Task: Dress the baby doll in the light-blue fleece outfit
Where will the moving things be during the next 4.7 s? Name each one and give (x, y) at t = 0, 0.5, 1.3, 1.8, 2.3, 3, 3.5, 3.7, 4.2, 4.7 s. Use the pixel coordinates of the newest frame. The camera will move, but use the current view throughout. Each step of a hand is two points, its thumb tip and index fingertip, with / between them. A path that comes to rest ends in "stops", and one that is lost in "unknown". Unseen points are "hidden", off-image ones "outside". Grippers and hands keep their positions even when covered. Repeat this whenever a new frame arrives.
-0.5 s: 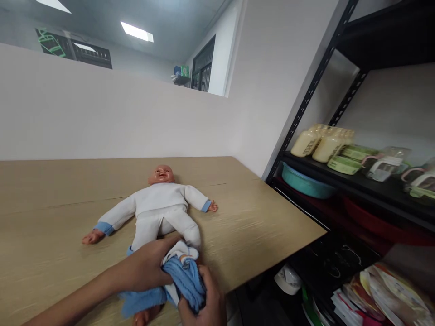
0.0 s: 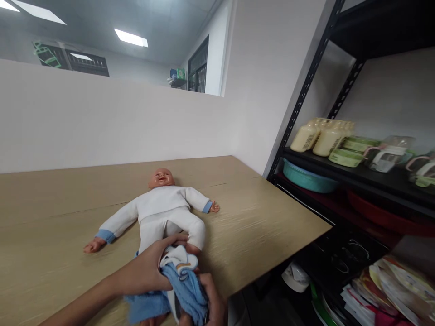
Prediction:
baby doll in white suit: (164, 213) (165, 212) (164, 211) (164, 203) (160, 203) (163, 202) (162, 203) (164, 201) (168, 205) (164, 207)
light-blue fleece overalls: (178, 285) (170, 270) (172, 256) (173, 246) (168, 236) (166, 223) (165, 225) (167, 220) (171, 226) (172, 226)

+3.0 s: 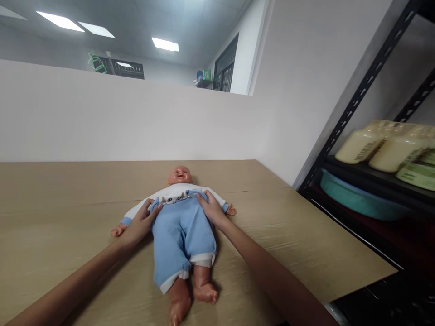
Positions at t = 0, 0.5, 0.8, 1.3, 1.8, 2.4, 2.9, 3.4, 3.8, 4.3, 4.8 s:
baby doll in white suit: (181, 205) (180, 206) (182, 204) (185, 208) (181, 210) (181, 210) (181, 210) (180, 213) (181, 210) (178, 214) (177, 215)
light-blue fleece overalls: (182, 228) (181, 230) (184, 225) (187, 233) (188, 233) (179, 232) (178, 230) (168, 229) (171, 225) (172, 229) (173, 230)
left hand: (167, 206)/(164, 208) (156, 240)/(163, 216) (159, 225)/(163, 217) (162, 223)/(169, 216) (158, 228)/(157, 216) (152, 209)/(154, 206) (145, 199)/(148, 202) (144, 215)/(145, 213) (143, 215)/(145, 213) (136, 203)/(134, 209) (137, 203)/(133, 207)
right hand: (196, 194)/(197, 198) (208, 234)/(200, 215) (210, 209)/(204, 206) (209, 206)/(201, 206) (214, 211)/(212, 210) (204, 207)/(205, 210) (199, 198)/(202, 196) (140, 213)/(132, 210) (159, 194)/(145, 188) (154, 212)/(158, 202) (153, 212)/(157, 203)

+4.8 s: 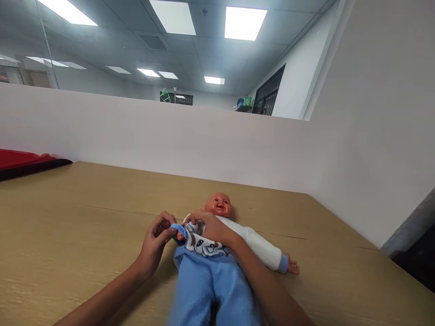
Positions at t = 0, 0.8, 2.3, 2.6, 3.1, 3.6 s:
baby doll in white suit: (211, 248) (212, 247) (213, 232) (214, 229) (211, 232) (212, 236)
light-blue fleece overalls: (212, 276) (213, 278) (208, 260) (209, 258) (204, 261) (209, 269)
left hand: (178, 228)/(174, 231) (185, 224)/(184, 225) (166, 232)/(165, 224) (165, 229)/(157, 225) (165, 232)/(163, 224) (168, 234)/(167, 226)
right hand: (189, 240)/(195, 230) (191, 225)/(189, 232) (208, 205)/(206, 201) (215, 204)/(212, 201) (214, 231)/(224, 235) (244, 268)/(244, 258)

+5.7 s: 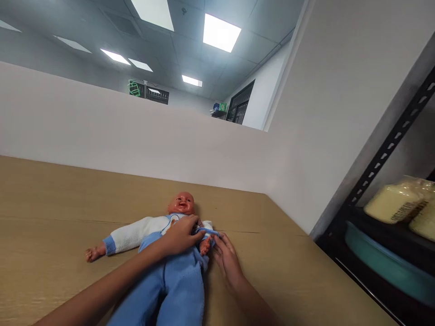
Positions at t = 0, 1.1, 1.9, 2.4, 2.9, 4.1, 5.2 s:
light-blue fleece overalls: (171, 273) (168, 271) (167, 273) (166, 273) (180, 266) (177, 277) hidden
left hand: (205, 230)/(200, 232) (193, 216)/(193, 216) (190, 215)/(189, 213) (149, 240)/(150, 239) (151, 241)/(148, 249) (213, 231)/(213, 223) unknown
right hand: (214, 235)/(212, 237) (199, 213)/(194, 223) (216, 238)/(210, 229) (204, 251)/(203, 249) (213, 233)/(210, 239) (247, 230)/(241, 235) (216, 240)/(213, 243)

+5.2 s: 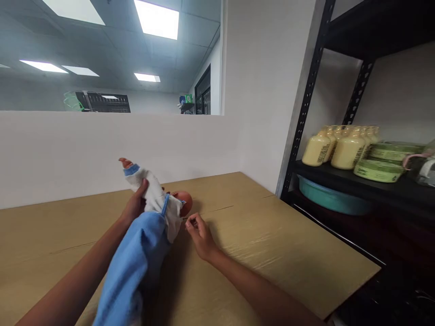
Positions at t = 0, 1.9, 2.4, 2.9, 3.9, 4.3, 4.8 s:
baby doll in white suit: hidden hidden hidden (140, 229) (165, 246) (167, 247) hidden
light-blue fleece overalls: hidden (122, 256) (121, 258) (125, 261) (158, 277) (160, 280) hidden
right hand: (187, 223)/(187, 226) (143, 230)/(150, 231) (159, 241)/(161, 237) (164, 232)/(168, 221) (192, 203)/(182, 217) (199, 209)/(191, 224) unknown

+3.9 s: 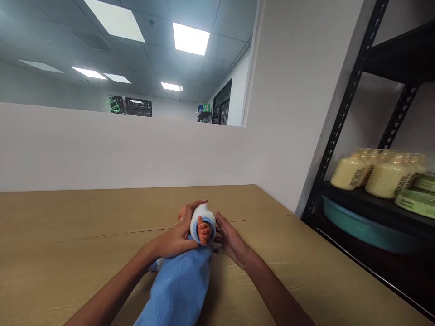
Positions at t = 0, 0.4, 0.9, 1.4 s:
left hand: (201, 244)/(207, 205) (203, 239)/(215, 212) (163, 235)/(164, 234) (161, 242)/(167, 241)
right hand: (217, 212)/(202, 223) (222, 218)/(212, 233) unknown

